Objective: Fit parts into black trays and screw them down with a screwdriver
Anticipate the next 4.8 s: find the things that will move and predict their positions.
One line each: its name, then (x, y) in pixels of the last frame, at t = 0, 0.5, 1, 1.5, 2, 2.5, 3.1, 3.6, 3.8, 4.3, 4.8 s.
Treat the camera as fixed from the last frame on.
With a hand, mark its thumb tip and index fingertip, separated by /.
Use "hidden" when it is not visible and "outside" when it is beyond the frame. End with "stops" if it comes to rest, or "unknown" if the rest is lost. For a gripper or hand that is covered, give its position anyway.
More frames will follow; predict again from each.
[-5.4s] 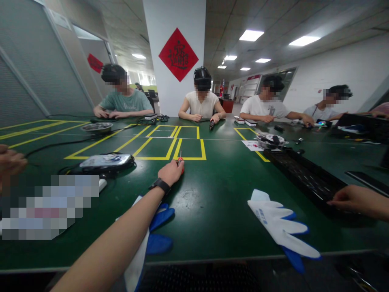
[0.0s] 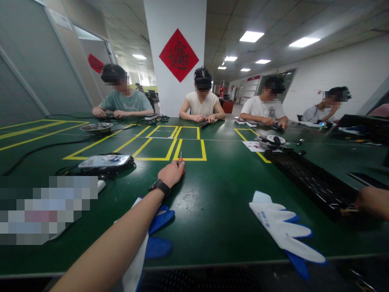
red-handled screwdriver: (180, 161) (180, 161) (179, 161) (181, 161) (181, 161) (179, 156) (172, 146) (185, 146) (199, 146) (235, 150) (239, 167)
black tray: (311, 180) (311, 180) (311, 180) (311, 180) (314, 182) (321, 180) (212, 171) (206, 171) stops
small metal part with yellow strip: (348, 211) (348, 211) (345, 210) (343, 196) (211, 172) stops
left hand: (185, 162)/(178, 168) (184, 162)/(178, 168) (185, 162)/(178, 168) (185, 162)/(178, 168) (185, 163)/(178, 168) (182, 161)/(179, 167) (175, 153)/(172, 151) (185, 155)/(181, 151) (195, 161)/(189, 150) (184, 152)/(177, 141) (191, 162)/(191, 152)

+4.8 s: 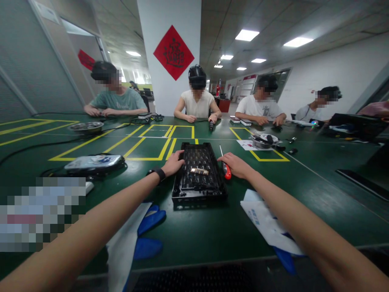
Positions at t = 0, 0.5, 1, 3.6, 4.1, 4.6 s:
small metal part with yellow strip: (199, 171) (199, 171) (198, 171) (193, 181) (191, 179) (187, 183)
right hand: (225, 166)/(218, 162) (230, 161)/(228, 152) (204, 166)/(205, 164) (201, 185)/(197, 183) stops

